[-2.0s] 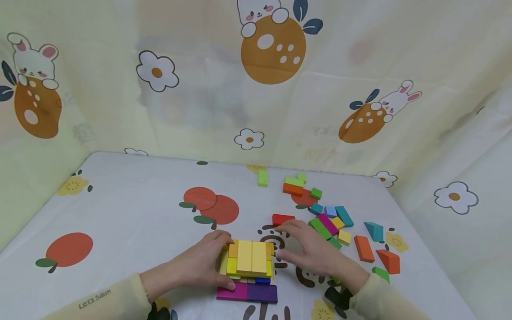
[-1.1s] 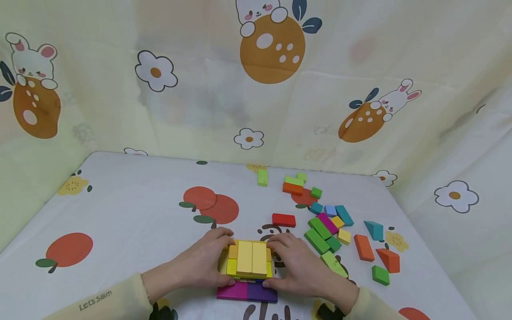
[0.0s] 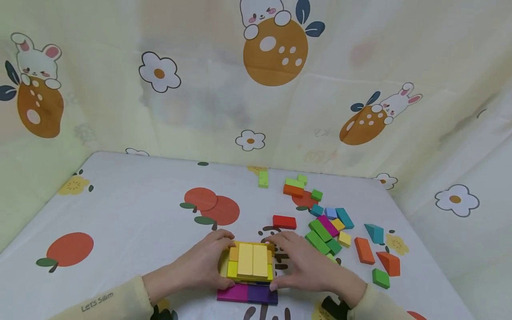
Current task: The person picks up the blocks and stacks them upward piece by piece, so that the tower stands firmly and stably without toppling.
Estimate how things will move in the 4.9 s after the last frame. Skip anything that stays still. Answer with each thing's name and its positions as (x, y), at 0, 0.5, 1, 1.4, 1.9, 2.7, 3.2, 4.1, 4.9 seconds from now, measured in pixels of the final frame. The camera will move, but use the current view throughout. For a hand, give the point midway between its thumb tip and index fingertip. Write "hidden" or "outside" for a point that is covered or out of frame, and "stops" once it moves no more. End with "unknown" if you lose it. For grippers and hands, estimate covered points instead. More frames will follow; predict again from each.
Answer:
red rectangular block: (284, 222) (283, 223) (284, 226) (264, 234) (254, 247) stops
orange rectangular block: (294, 191) (294, 191) (294, 191) (294, 191) (294, 191) (294, 191) (291, 191) (280, 229) (281, 221)
right hand: (274, 255) (292, 222) (300, 231) (283, 236) (273, 247) (289, 208) (299, 193) (295, 232) (298, 224)

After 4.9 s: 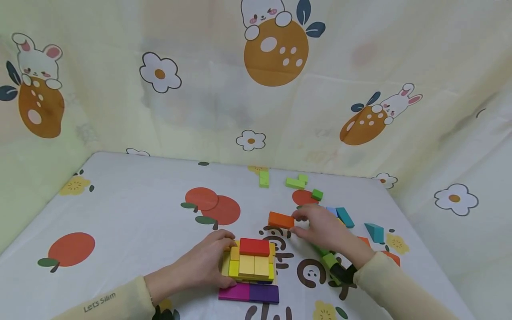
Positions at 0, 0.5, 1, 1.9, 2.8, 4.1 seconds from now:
orange rectangular block: (282, 220) (259, 256) (256, 261) stops
right hand: (299, 224) (279, 256) (276, 261) (263, 253) (264, 253) (298, 187)

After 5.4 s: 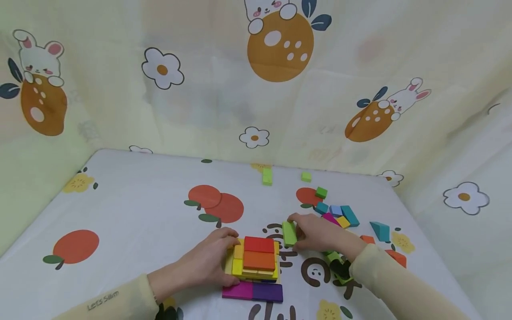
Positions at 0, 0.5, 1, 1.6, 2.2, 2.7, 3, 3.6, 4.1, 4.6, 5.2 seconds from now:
light green rectangular block: (289, 234) (289, 233) (288, 233) (287, 228) (275, 223) (260, 240) stops
light green rectangular block: (267, 176) (267, 176) (267, 176) (267, 176) (267, 176) (267, 176) (267, 176) (267, 176) (267, 176) (268, 175) (269, 192)
right hand: (296, 234) (297, 233) (295, 230) (303, 232) (293, 228) (279, 239) (279, 241) (279, 242) (283, 217) (275, 187) (284, 197)

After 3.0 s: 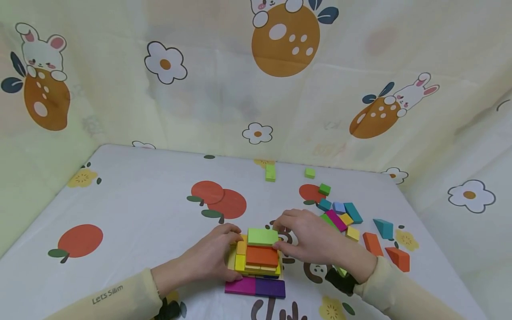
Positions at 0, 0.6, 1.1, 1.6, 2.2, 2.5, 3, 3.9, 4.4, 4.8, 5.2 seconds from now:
light green rectangular block: (270, 172) (270, 172) (270, 172) (271, 172) (272, 189) (277, 199) (279, 200) (264, 249) stops
right hand: (282, 238) (283, 239) (286, 214) (278, 184) (287, 194) (291, 198) (295, 199) (284, 250) (284, 255) (277, 246) (272, 244)

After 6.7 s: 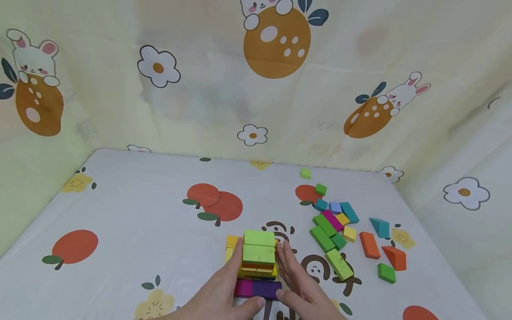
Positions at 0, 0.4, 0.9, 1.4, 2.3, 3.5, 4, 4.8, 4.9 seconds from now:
green rectangular block: (322, 238) (322, 238) (322, 238) (322, 238) (322, 238) (308, 242) (306, 241) (260, 234) (260, 234)
left hand: (265, 260) (264, 261) (262, 255) (258, 242) (250, 255) stops
right hand: (286, 257) (283, 257) (284, 251) (274, 242) (286, 233) (322, 246) (320, 242) (279, 233) (279, 233)

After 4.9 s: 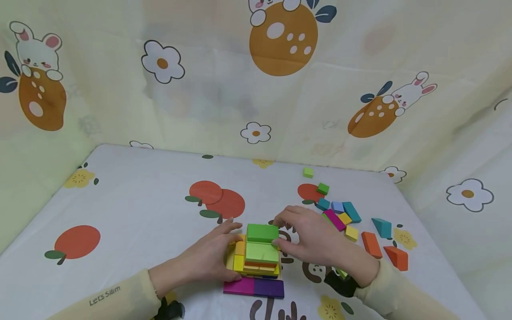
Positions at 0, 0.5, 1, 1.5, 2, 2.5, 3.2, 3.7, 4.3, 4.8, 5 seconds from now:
green rectangular block: hidden hidden hidden hidden (325, 224) (309, 232) (307, 234) (303, 221) (268, 253) (263, 252) (263, 252)
right hand: (282, 232) (281, 233) (282, 235) (316, 212) (336, 233) (322, 235) (322, 237) (320, 225) (288, 252) (283, 252) (284, 252)

